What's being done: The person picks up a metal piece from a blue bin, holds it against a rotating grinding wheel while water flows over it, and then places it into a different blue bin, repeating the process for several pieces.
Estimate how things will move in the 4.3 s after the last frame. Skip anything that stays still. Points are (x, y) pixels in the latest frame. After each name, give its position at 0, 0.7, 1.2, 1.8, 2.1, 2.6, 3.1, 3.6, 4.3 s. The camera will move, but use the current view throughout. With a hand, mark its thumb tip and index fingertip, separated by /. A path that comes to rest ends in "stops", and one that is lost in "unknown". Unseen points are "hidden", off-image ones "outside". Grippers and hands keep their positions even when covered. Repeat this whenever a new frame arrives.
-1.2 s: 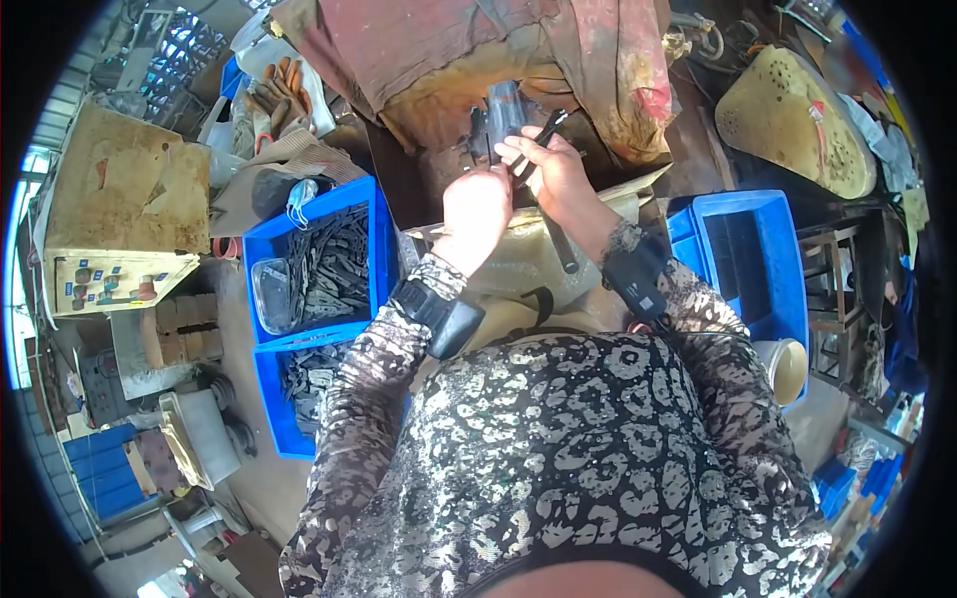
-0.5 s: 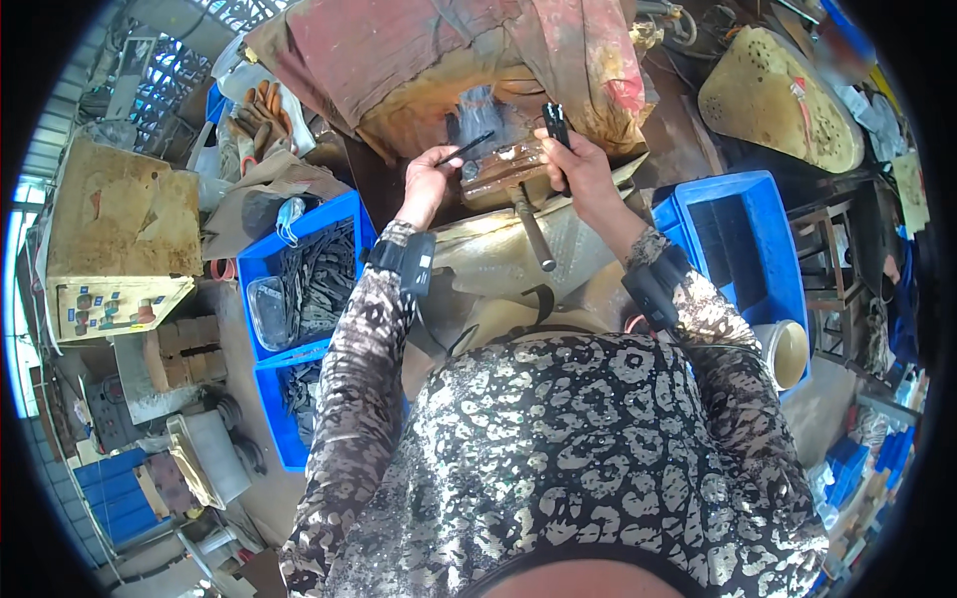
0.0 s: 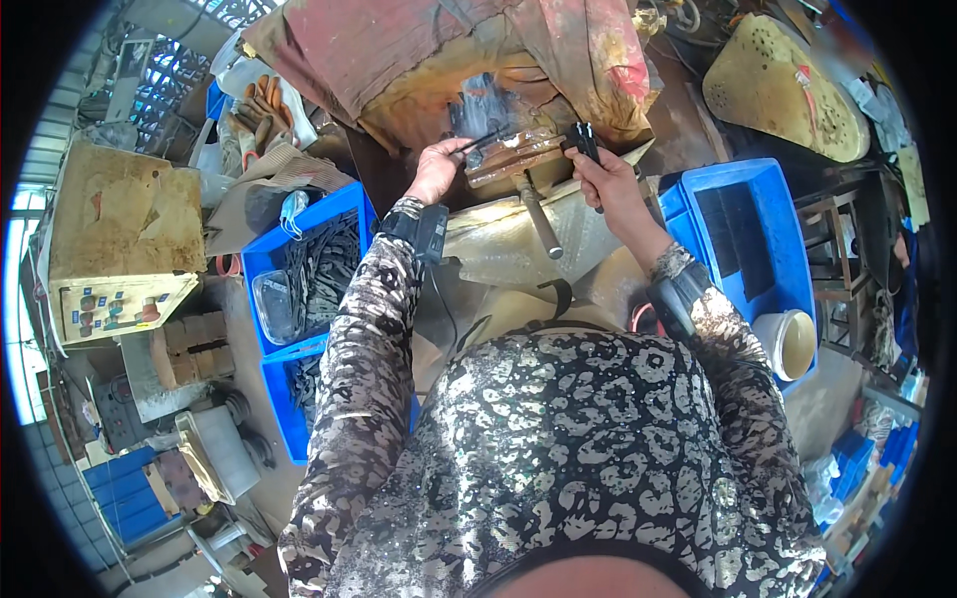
small bunch of dark metal blades: (588, 151) (575, 152) (582, 240) (584, 172) (544, 52) outside outside (570, 122) (544, 132)
rusty hinged fixture with lever handle: (525, 185) (525, 185) (478, 197) (459, 193) (447, 128) (468, 103) (466, 86) (455, 105) (455, 105)
flat dark metal blade: hidden hidden hidden hidden hidden (323, 274) (389, 150) (418, 145) (398, 158)
left hand: (464, 158)/(473, 146) (452, 167)/(469, 155) (319, 220)/(321, 210) (362, 288)/(355, 295) (354, 324)/(343, 319) (323, 296)/(324, 278) (397, 191)/(377, 156) (411, 201)/(423, 165) (392, 205)/(400, 181)
right hand: (577, 159)/(569, 157) (568, 166)/(561, 165) (589, 244)/(549, 223) (568, 188)/(554, 162) (517, 75)/(511, 59) outside outside (569, 140)/(572, 144) (547, 153)/(551, 156)

